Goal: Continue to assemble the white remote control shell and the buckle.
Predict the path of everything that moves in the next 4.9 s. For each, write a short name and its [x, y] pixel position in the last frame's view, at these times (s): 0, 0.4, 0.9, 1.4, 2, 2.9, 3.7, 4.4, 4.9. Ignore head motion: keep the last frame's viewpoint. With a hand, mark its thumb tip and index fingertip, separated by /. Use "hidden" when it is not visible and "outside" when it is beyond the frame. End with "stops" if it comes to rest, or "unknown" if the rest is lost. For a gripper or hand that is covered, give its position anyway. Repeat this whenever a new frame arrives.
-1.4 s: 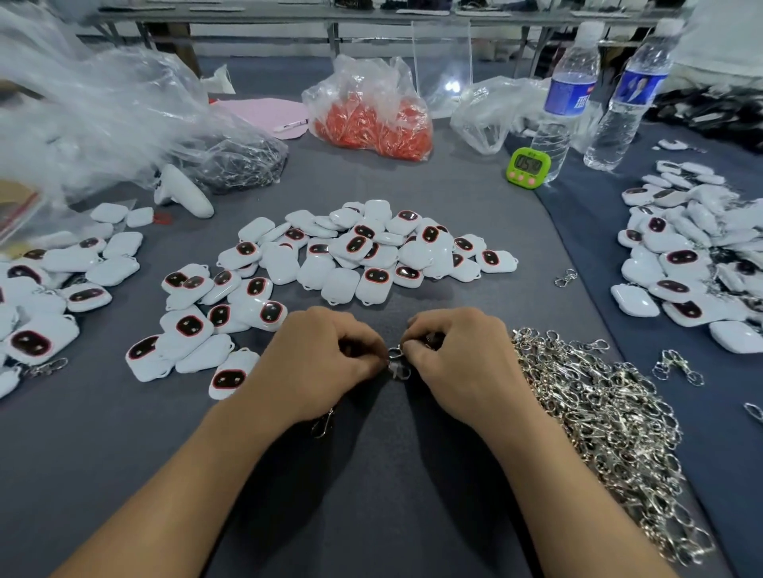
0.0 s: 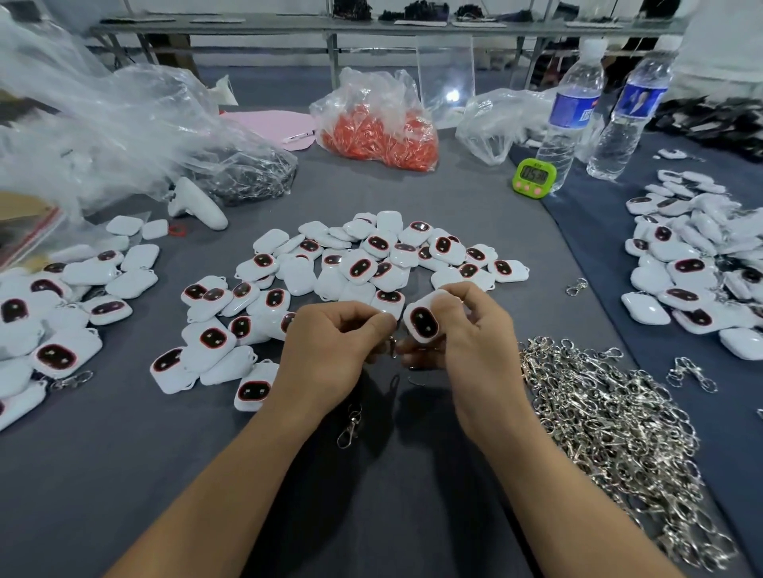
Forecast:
white remote control shell: [427, 318] [421, 372] [420, 397] [437, 394] [442, 390] [462, 329] [429, 326] [425, 336] [424, 337]
metal swivel buckle: [391, 346] [402, 327] [397, 321] [395, 326] [403, 326] [382, 333] [396, 348] [397, 355] hidden
left hand: [392, 315]/[397, 320] [397, 331]/[402, 325] [388, 321]/[391, 316] [389, 329]/[399, 320] [398, 335]/[405, 326] [384, 342]/[385, 347] [392, 355]/[400, 343] stops
right hand: [436, 300]/[425, 307] [405, 344]/[402, 325] [385, 327]/[379, 323] [400, 319]/[395, 334] [406, 325]/[403, 323] [458, 301]/[430, 311] [422, 329]/[424, 313] [425, 330]/[421, 320] [420, 334]/[417, 317]

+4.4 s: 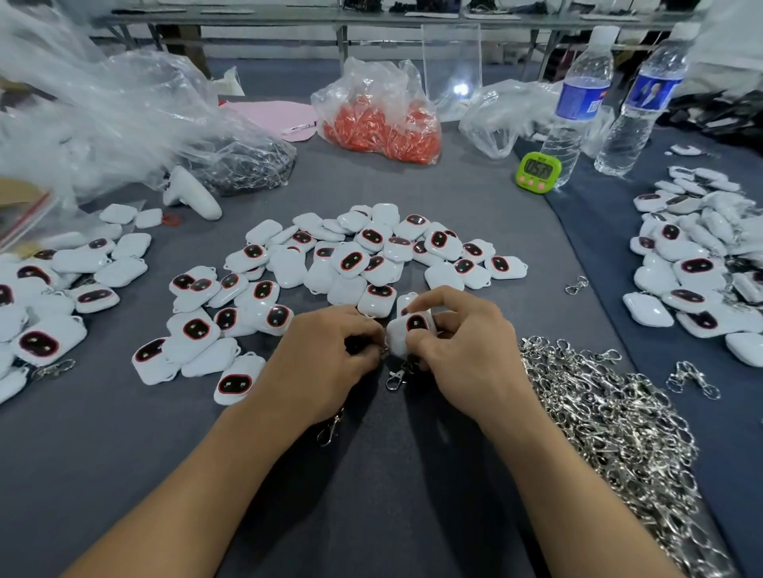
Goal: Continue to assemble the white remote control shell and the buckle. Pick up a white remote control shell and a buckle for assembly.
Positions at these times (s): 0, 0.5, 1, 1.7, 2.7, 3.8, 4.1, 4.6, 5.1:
white remote control shell: [411, 333] [413, 330] [409, 333] [410, 313] [396, 321] [404, 304] [417, 320] [473, 285] [634, 260]
metal swivel buckle: [384, 352] hidden hidden [388, 332] hidden [394, 321] [395, 340] hidden hidden
left hand: [377, 349]/[389, 343] [380, 354]/[393, 342] [382, 347]/[373, 354] [391, 315]/[391, 319] [373, 350]/[366, 363] [394, 318]/[401, 340] [397, 343]/[379, 364] [393, 332]/[393, 326] [415, 382]/[416, 362]
right hand: [414, 327]/[409, 316] [408, 330]/[404, 313] [411, 345]/[411, 328] [413, 326]/[411, 310] [408, 332]/[404, 313] [424, 312]/[418, 291] [428, 322]/[418, 303] [480, 288]/[476, 264] [408, 330]/[391, 291]

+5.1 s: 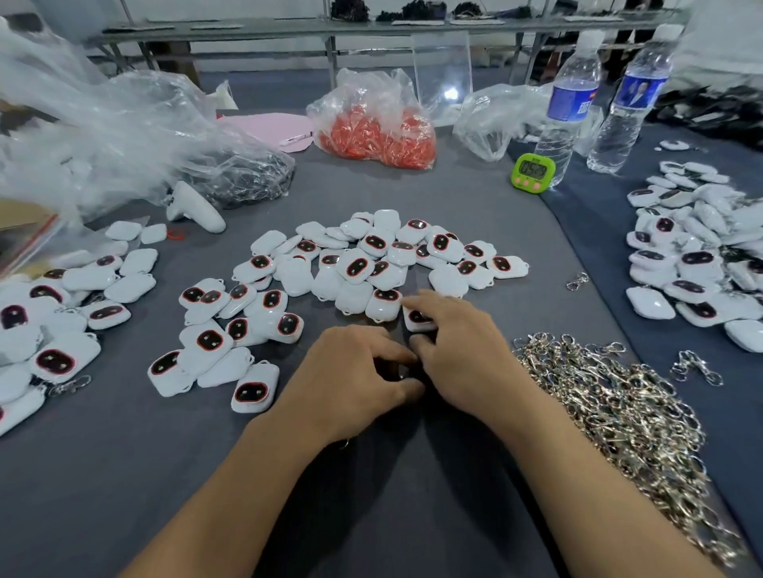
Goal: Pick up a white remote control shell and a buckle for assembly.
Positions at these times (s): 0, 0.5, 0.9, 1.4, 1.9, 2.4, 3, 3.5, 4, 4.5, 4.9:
white remote control shell: [418, 317] [441, 318] [434, 349] [431, 370] [432, 368] [438, 362] [456, 340] [440, 331] [442, 337] [433, 348] [446, 336]
metal swivel buckle: [403, 371] [403, 353] [401, 338] [403, 335] [404, 330] [413, 345] [361, 332] [409, 354] [412, 357] [405, 355] [399, 354]
left hand: [428, 382]/[427, 362] [410, 347]/[410, 335] [398, 329]/[399, 322] [399, 330]/[411, 323] [398, 331]/[409, 314] [405, 337]/[415, 327] [374, 326]/[376, 336] [414, 360]/[418, 353] [411, 363]/[419, 354] [413, 352]/[413, 342] [391, 353]/[401, 345]
right hand: [417, 332]/[398, 295] [459, 293]/[434, 305] [420, 330]/[429, 321] [410, 333]/[396, 329] [409, 322]/[406, 335] [419, 321]/[410, 331] [436, 320]/[426, 316] [429, 341]/[432, 318] [438, 333]/[420, 323] [431, 342]/[405, 340] [441, 330]/[424, 328]

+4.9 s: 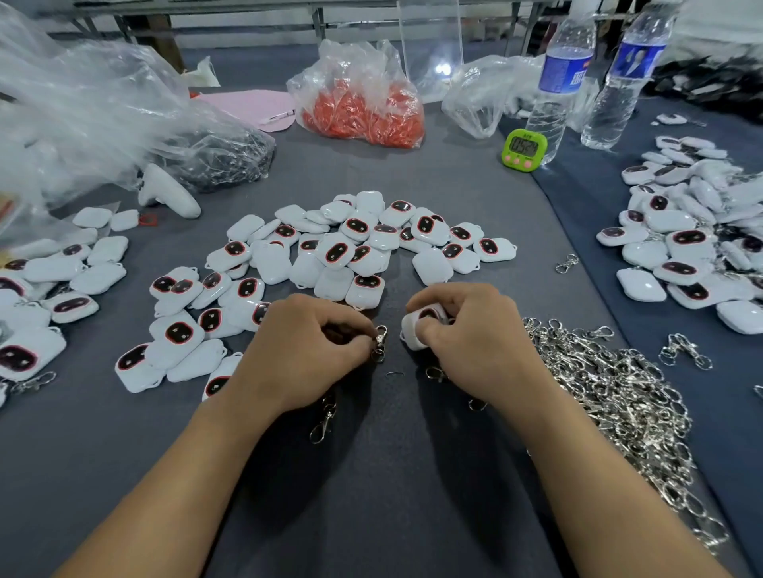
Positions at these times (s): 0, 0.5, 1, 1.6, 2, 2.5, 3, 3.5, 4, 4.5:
white remote control shell: [423, 325] [420, 333] [425, 342] [429, 350] [425, 358] [401, 323] [399, 324] [400, 324] [419, 306] [406, 322]
metal swivel buckle: [379, 343] [390, 347] [388, 318] [388, 336] [372, 315] [373, 325] [375, 333] [376, 341] [386, 337] [384, 347]
left hand: [371, 343]/[380, 334] [391, 334]/[394, 333] [388, 308]/[393, 306] [387, 337]/[392, 331] [358, 315]/[363, 318] [371, 349]/[382, 339] [372, 349]/[386, 337] [379, 346]/[391, 332] [374, 335]/[383, 335] [377, 343]/[383, 336]
right hand: [423, 318]/[404, 316] [417, 323]/[407, 326] [387, 321]/[391, 322] [392, 325]/[387, 321] [382, 315]/[391, 333] [400, 331]/[392, 307] [399, 325]/[383, 308] [399, 325]/[381, 307] [419, 318]/[411, 296] [404, 326]/[390, 306]

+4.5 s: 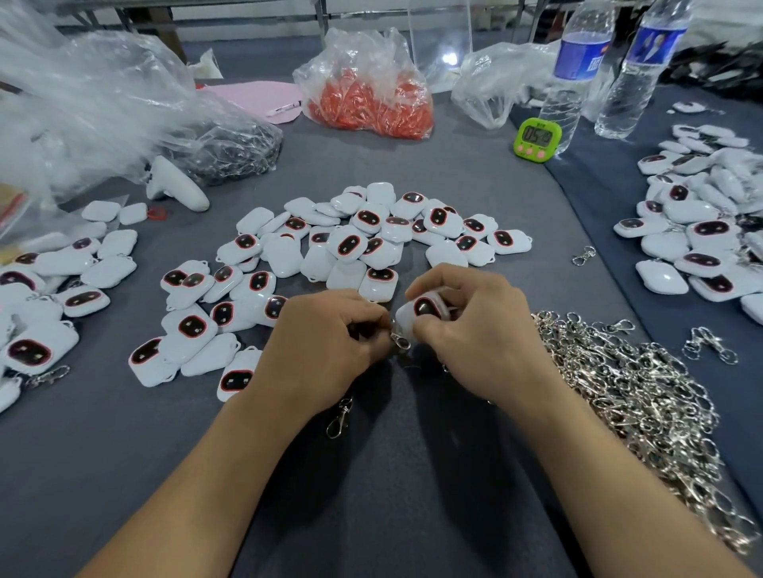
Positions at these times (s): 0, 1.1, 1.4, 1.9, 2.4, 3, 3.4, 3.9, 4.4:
white remote control shell: [422, 316] [417, 322] [416, 322] [425, 311] [422, 332] [422, 308] [420, 306] [423, 293] [421, 294]
metal swivel buckle: [399, 341] [401, 355] [393, 352] [396, 330] [391, 366] [398, 336] [394, 319] [393, 304] [390, 332]
left hand: [392, 337]/[398, 329] [398, 342]/[391, 342] [382, 336]/[375, 346] [398, 310]/[398, 295] [401, 344]/[401, 342] [409, 308]/[406, 310] [400, 323]/[395, 318] [396, 309]/[405, 292] [398, 311]/[407, 314]
right hand: [420, 319]/[406, 299] [415, 325]/[406, 307] [413, 328]/[409, 310] [423, 318]/[418, 300] [422, 336]/[411, 320] [421, 311]/[412, 300] [419, 310]/[414, 290] [417, 296]/[411, 273] [418, 298]/[410, 279]

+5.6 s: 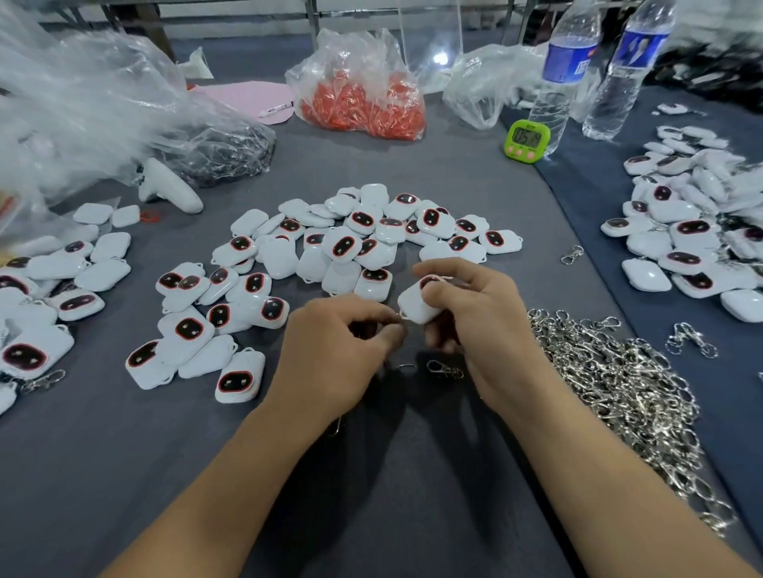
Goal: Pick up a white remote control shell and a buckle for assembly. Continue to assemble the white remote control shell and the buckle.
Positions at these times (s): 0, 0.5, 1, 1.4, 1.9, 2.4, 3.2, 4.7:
white remote control shell: [426, 299] [556, 270] [710, 236] stops
white remote control shell: [438, 251] [438, 251] [440, 272] [422, 317] [438, 311] [422, 324] [420, 313] [434, 315]
metal swivel buckle: [337, 425] [337, 425] [343, 398] [340, 397] [359, 357] [378, 318] [368, 306] [393, 337]
left hand: [403, 324]/[405, 317] [412, 343]/[410, 326] [365, 435]/[394, 385] [382, 359]/[382, 353] [371, 372]/[363, 359] [366, 321]/[380, 306] [367, 309]/[366, 300] [383, 338]/[395, 333]
right hand: [426, 295]/[413, 277] [628, 209]/[589, 208] [436, 300]/[434, 273] [412, 312]/[413, 297] [431, 310]/[421, 294] [389, 325]/[408, 309] [387, 318]/[379, 313] [399, 320]/[395, 326]

